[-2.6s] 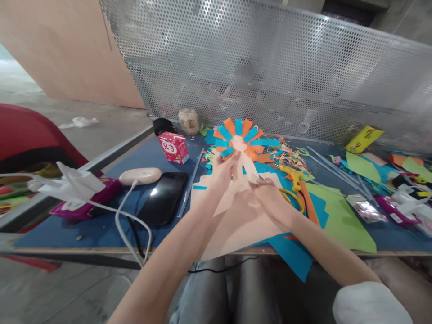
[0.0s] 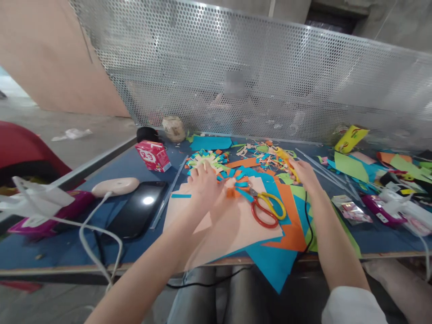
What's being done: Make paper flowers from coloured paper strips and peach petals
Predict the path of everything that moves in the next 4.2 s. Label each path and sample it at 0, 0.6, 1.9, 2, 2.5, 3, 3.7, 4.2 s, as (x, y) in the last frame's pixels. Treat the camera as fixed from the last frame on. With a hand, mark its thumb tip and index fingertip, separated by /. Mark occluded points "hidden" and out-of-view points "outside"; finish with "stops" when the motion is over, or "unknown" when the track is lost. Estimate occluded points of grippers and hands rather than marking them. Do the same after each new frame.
blue, orange and peach paper flower: (229, 183) (232, 181) (232, 181) (232, 181) (232, 184) (231, 186) (228, 192) (225, 188)
yellow hot glue gun: hidden (281, 161) (287, 152) (287, 153) (286, 155) (286, 156) (286, 156) (277, 157)
left hand: (228, 179)/(220, 167) (272, 158)/(275, 159) (241, 157)/(242, 148) (237, 165)/(238, 144) (231, 178)/(234, 164) (231, 180)/(232, 175) (224, 175)/(223, 170) (224, 177)/(222, 170)

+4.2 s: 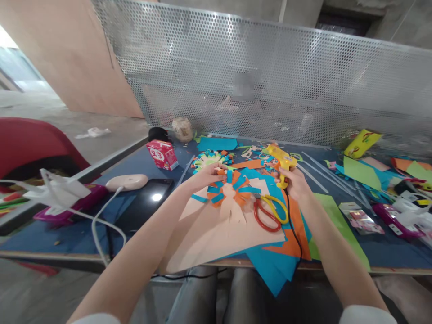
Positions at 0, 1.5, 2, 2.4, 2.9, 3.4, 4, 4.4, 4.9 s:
blue, orange and peach paper flower: (228, 189) (225, 167) (225, 167) (224, 167) (225, 167) (224, 166) (218, 165) (233, 183) (235, 185)
yellow hot glue gun: (281, 160) (265, 177) (265, 178) (265, 178) (265, 178) (269, 173) (267, 194) (268, 205) (268, 205)
left hand: (228, 178)/(226, 172) (219, 164)/(214, 152) (220, 164)/(214, 154) (220, 164)/(214, 154) (221, 165)/(215, 155) (218, 162)/(212, 153) (216, 161)/(210, 151) (232, 175)/(230, 163) (235, 176)/(233, 165)
right hand: (278, 169)/(281, 166) (262, 187)/(266, 185) (262, 186)/(266, 184) (262, 186)/(265, 185) (262, 187)/(268, 187) (265, 180)/(268, 179) (266, 183)/(277, 193) (265, 179)/(266, 178) (266, 185)/(256, 173)

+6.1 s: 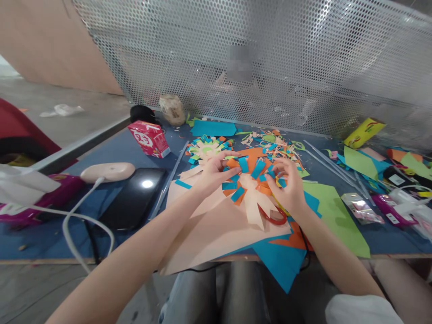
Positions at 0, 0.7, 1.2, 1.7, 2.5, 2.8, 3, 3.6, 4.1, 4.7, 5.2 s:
blue, orange and peach paper flower: (248, 181) (248, 182) (245, 202) (245, 190) (248, 187) (249, 183) (251, 184) (260, 192) (250, 188) stops
left hand: (242, 168)/(238, 156) (242, 169)/(240, 156) (247, 187)/(255, 175) (230, 154)/(244, 155) (219, 154)/(230, 139) (218, 188)/(223, 154) (241, 211)/(246, 166) (239, 200)/(251, 200) (238, 192)/(247, 176) (243, 175)/(238, 153) (242, 179)/(240, 155)
right hand: (267, 176)/(274, 162) (264, 180)/(275, 158) (251, 196)/(251, 167) (259, 187)/(258, 181) (261, 184)/(262, 179) (265, 183)/(266, 180) (272, 186)/(268, 184) (276, 196)/(269, 192) (276, 191)/(268, 187) (265, 182)/(266, 180) (265, 183)/(266, 179)

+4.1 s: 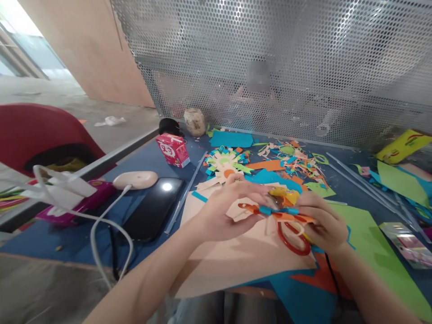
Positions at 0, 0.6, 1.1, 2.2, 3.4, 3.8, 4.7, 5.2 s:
blue, orange and peach paper flower: (271, 212) (268, 205) (268, 207) (285, 230) (272, 204) (272, 208) (283, 218) (286, 225)
left hand: (257, 215)/(270, 201) (263, 195)/(257, 169) (262, 199)/(260, 172) (263, 228)/(282, 207) (261, 191)/(256, 167) (256, 180)/(255, 168) (257, 220)/(266, 224) (258, 227)/(271, 227)
right hand: (301, 217)/(293, 213) (286, 203)/(287, 200) (286, 204)/(287, 199) (313, 239)/(302, 236) (285, 196)/(283, 192) (285, 200)/(286, 193) (300, 235)/(295, 247) (305, 239)/(299, 248)

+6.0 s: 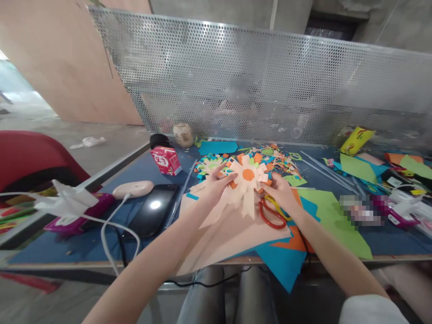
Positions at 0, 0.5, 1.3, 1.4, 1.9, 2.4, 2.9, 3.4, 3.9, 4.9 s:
blue, orange and peach paper flower: (248, 175) (253, 174) (250, 174) (250, 174) (253, 171) (251, 174) (255, 171) (255, 170) (257, 169) (246, 194)
left hand: (237, 174)/(229, 163) (242, 178)/(235, 168) (240, 176)/(232, 166) (239, 176)/(231, 165) (240, 174)/(223, 160) (240, 175)/(229, 162) (238, 174)/(226, 161) (234, 171)/(229, 161) (242, 177)/(237, 170) (207, 199)/(207, 197)
right hand: (259, 184)/(264, 181) (262, 180)/(266, 180) (260, 181)/(263, 179) (260, 181)/(263, 180) (262, 179)/(265, 177) (260, 182)/(265, 180) (264, 179)/(268, 177) (264, 178)/(268, 177) (266, 177)/(270, 174) (260, 191)/(259, 189)

